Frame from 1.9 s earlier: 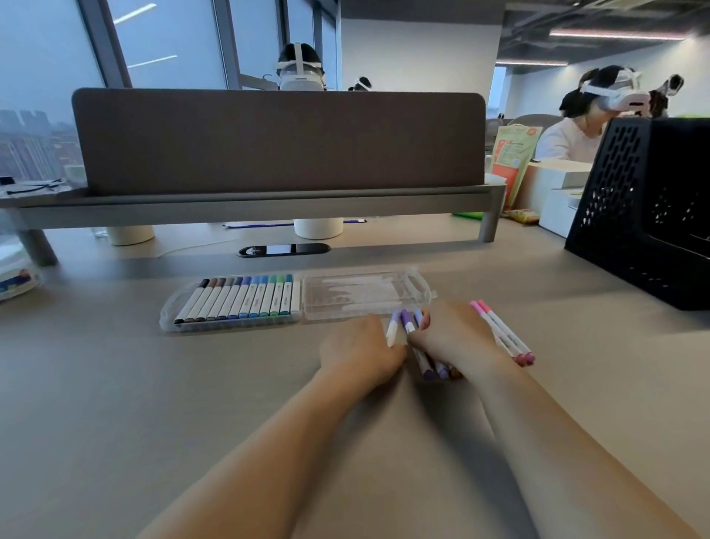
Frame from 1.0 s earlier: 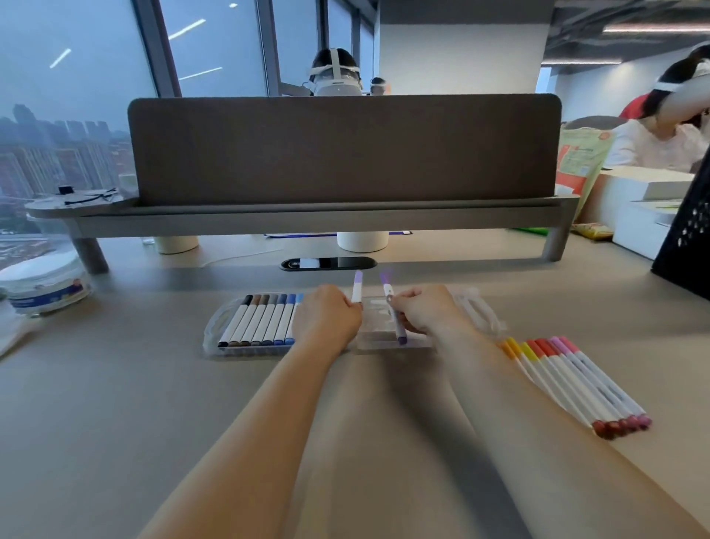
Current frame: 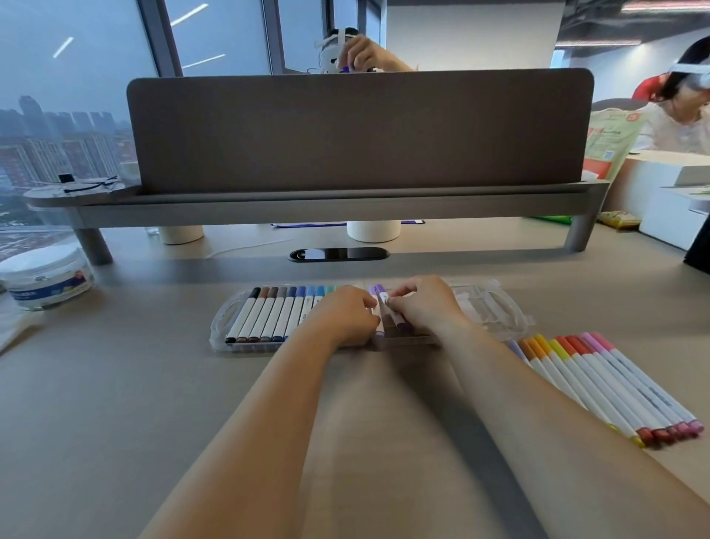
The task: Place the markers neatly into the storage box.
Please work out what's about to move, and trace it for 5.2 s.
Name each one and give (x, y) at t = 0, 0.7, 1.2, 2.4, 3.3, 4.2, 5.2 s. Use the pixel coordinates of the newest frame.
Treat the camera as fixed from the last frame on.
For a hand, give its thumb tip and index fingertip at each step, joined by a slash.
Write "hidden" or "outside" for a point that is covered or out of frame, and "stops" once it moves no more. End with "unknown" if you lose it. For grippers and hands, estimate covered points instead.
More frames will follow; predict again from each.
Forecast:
periwinkle marker: (521, 356) (521, 356) hidden hidden (517, 378) (392, 293) (395, 308)
tan orange marker: (540, 368) (540, 368) hidden hidden (559, 395) (425, 293) (415, 298)
left hand: (373, 318)/(377, 301) (379, 325)/(378, 316) (375, 315)/(375, 308) (376, 309)/(375, 313) (516, 399)/(516, 411) (393, 298)/(386, 305) (401, 302)/(396, 299)
right hand: (389, 295)/(385, 301) (387, 305)/(394, 325) (389, 309)/(391, 328) (397, 313)/(392, 325) (554, 370)/(573, 409) (419, 282)/(419, 303) (411, 283)/(415, 287)

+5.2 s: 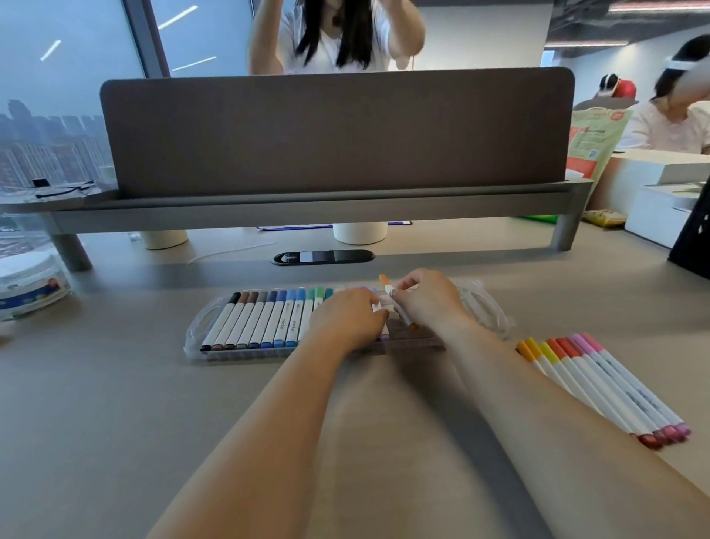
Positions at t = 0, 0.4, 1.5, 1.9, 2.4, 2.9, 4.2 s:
tan orange marker: (396, 301) (393, 301) (386, 312) stops
orange marker: (537, 365) (537, 365) (537, 365) (537, 365) (537, 365) (526, 388) (395, 291)
golden yellow marker: (557, 374) (557, 374) (557, 374) (557, 374) (557, 374) (550, 382) (416, 294)
left hand: (383, 305)/(379, 302) (381, 306)/(380, 314) (380, 320)/(376, 327) (383, 311)/(387, 303) (573, 394)/(551, 402) (539, 394)/(563, 439) (402, 304)/(385, 298)
right hand: (393, 286)/(397, 289) (390, 292)/(393, 293) (393, 315)/(394, 328) (431, 279)/(418, 281) (577, 382)/(583, 388) (576, 388)/(589, 423) (414, 292)/(421, 308)

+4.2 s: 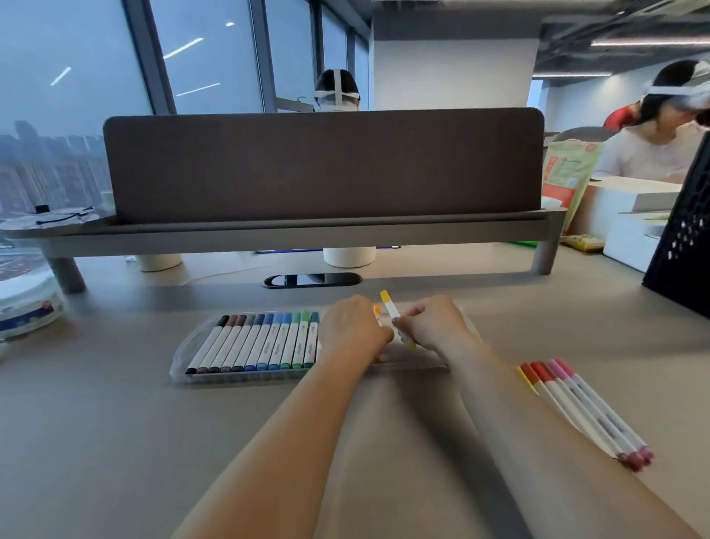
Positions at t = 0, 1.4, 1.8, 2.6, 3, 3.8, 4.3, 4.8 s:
orange marker: (378, 315) (377, 320) (375, 316) (384, 339) stops
golden yellow marker: (397, 318) (389, 335) (390, 337) (395, 337) stops
lemon yellow marker: (531, 386) (531, 386) (531, 386) (531, 386) (533, 417) (410, 327) (403, 343) (403, 339)
orange-red marker: (567, 408) (567, 408) (567, 408) (567, 408) (565, 421) (475, 332) (414, 328) (413, 335)
left hand: (383, 328)/(367, 322) (382, 336)/(381, 337) (380, 350)/(377, 348) (542, 404)/(523, 416) (559, 422)/(548, 432) (420, 333)/(406, 353) (411, 332)/(396, 342) (408, 335)/(398, 321)
right hand: (395, 317)/(400, 332) (393, 330)/(396, 350) (401, 338)/(394, 352) (552, 397)/(555, 403) (555, 406)/(573, 429) (466, 322)/(482, 346) (409, 330)/(418, 344) (408, 326)/(416, 333)

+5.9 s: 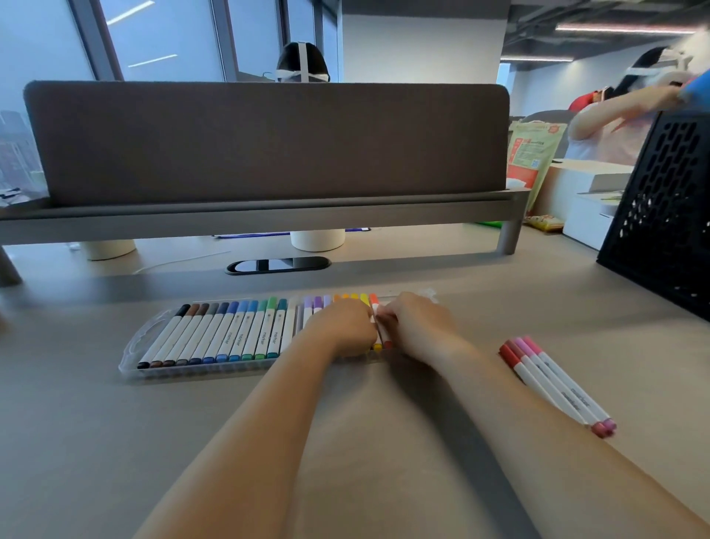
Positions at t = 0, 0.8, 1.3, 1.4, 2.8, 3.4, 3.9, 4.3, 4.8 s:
red marker: (543, 388) (543, 388) hidden hidden (433, 347) (391, 314) (394, 324) (390, 322) (388, 313)
coral marker: (554, 386) (554, 386) hidden hidden (506, 341) (407, 307) (406, 307) (402, 306) (396, 309)
left hand: (367, 321)/(369, 324) (360, 322)/(369, 328) (427, 337)/(426, 330) (472, 353)/(463, 352) (438, 339)/(427, 364) (393, 304)/(384, 295) (391, 309)/(393, 312) (397, 317)/(386, 327) (391, 314)/(386, 326)
right hand: (388, 312)/(385, 329) (389, 324)/(381, 333) (466, 321)/(456, 334) (507, 342)/(502, 353) (512, 345)/(518, 362) (407, 301)/(409, 309) (407, 301)/(406, 311) (405, 300)/(405, 310) (402, 304)/(398, 313)

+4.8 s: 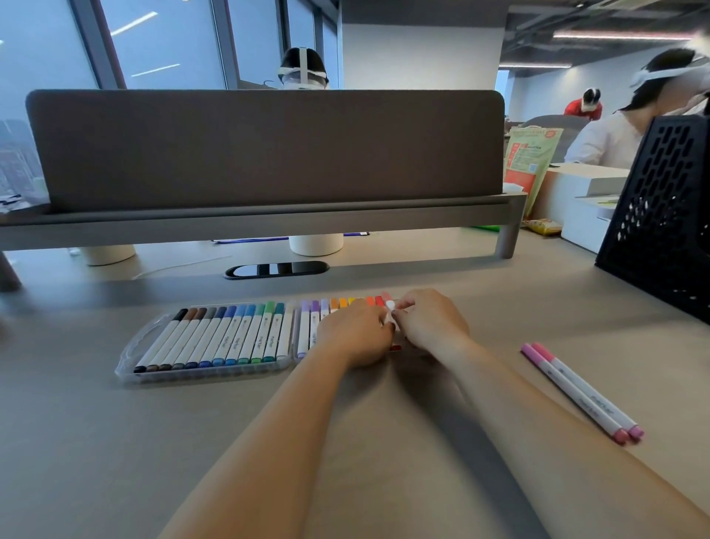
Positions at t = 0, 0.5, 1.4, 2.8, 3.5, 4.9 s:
light pink marker: (574, 392) (574, 392) (574, 392) hidden (402, 303) (400, 304)
bright pink marker: (587, 389) (587, 389) (603, 397) (435, 298) (431, 303) (413, 312)
left hand: (388, 318)/(382, 330) (386, 318)/(385, 330) (575, 383)/(564, 402) (411, 315)/(404, 322) (428, 318)/(417, 308) (406, 320)/(408, 321)
right hand: (399, 308)/(394, 317) (405, 318)/(396, 323) (608, 394)/(614, 409) (434, 297)/(437, 310) (433, 303)/(439, 316) (413, 305)/(412, 308)

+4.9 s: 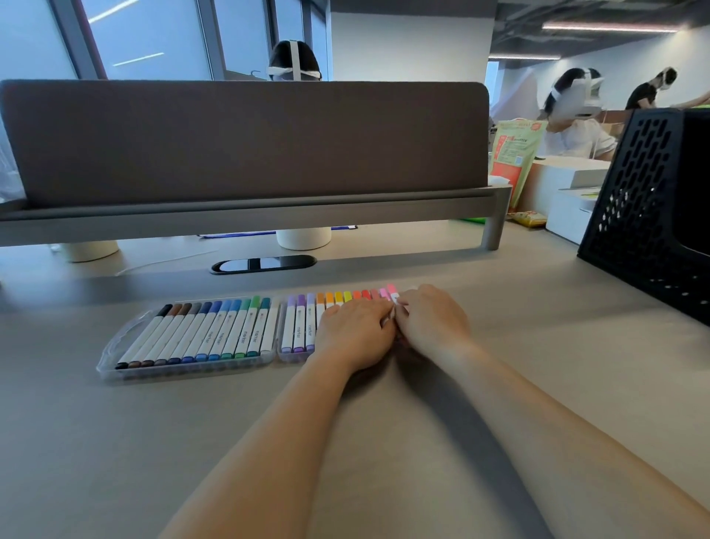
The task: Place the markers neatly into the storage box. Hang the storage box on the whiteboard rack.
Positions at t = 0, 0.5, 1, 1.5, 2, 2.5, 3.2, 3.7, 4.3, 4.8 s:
clear plastic marker case: (277, 330) (277, 330) (277, 330) (277, 330) (279, 330) (273, 332) (275, 270) (262, 289) (241, 303) (247, 302)
orange marker: (330, 300) (330, 300) (330, 300) (330, 300) (324, 326) (311, 320) hidden hidden hidden hidden
golden yellow marker: (338, 298) (338, 298) (338, 298) (338, 298) (338, 323) (328, 313) hidden hidden hidden hidden
lemon yellow marker: (347, 297) (347, 297) (347, 297) (347, 297) (346, 324) (335, 309) hidden hidden hidden hidden
orange-red marker: (356, 295) (356, 295) (356, 295) (356, 295) (356, 324) (344, 305) hidden hidden hidden hidden
red marker: (366, 295) (366, 295) (366, 295) (366, 295) (367, 322) (358, 299) hidden hidden hidden hidden
coral marker: (375, 293) (375, 293) (375, 293) (375, 293) (378, 322) (371, 294) hidden hidden hidden hidden
light pink marker: (385, 297) (386, 297) (390, 307) (392, 317) (392, 318) (389, 286) hidden hidden hidden hidden
bright pink marker: (398, 304) (397, 305) (403, 314) (402, 317) (401, 317) (399, 281) hidden hidden hidden hidden
left hand: (391, 312)/(393, 313) (396, 314)/(394, 293) (400, 321)/(395, 294) (252, 314)/(227, 291) (193, 334)/(130, 338) (128, 304)/(79, 282) (317, 255)/(266, 202) (244, 251)/(234, 226) (179, 226)/(163, 181) (186, 224)/(186, 192)
right hand: (398, 297)/(398, 300) (406, 306)/(403, 313) (407, 316)/(402, 328) (416, 297)/(436, 319) (411, 314)/(431, 322) (424, 268)/(414, 276) (319, 210)/(283, 206) (289, 218)/(277, 207) (304, 199)/(293, 178) (296, 206)/(293, 190)

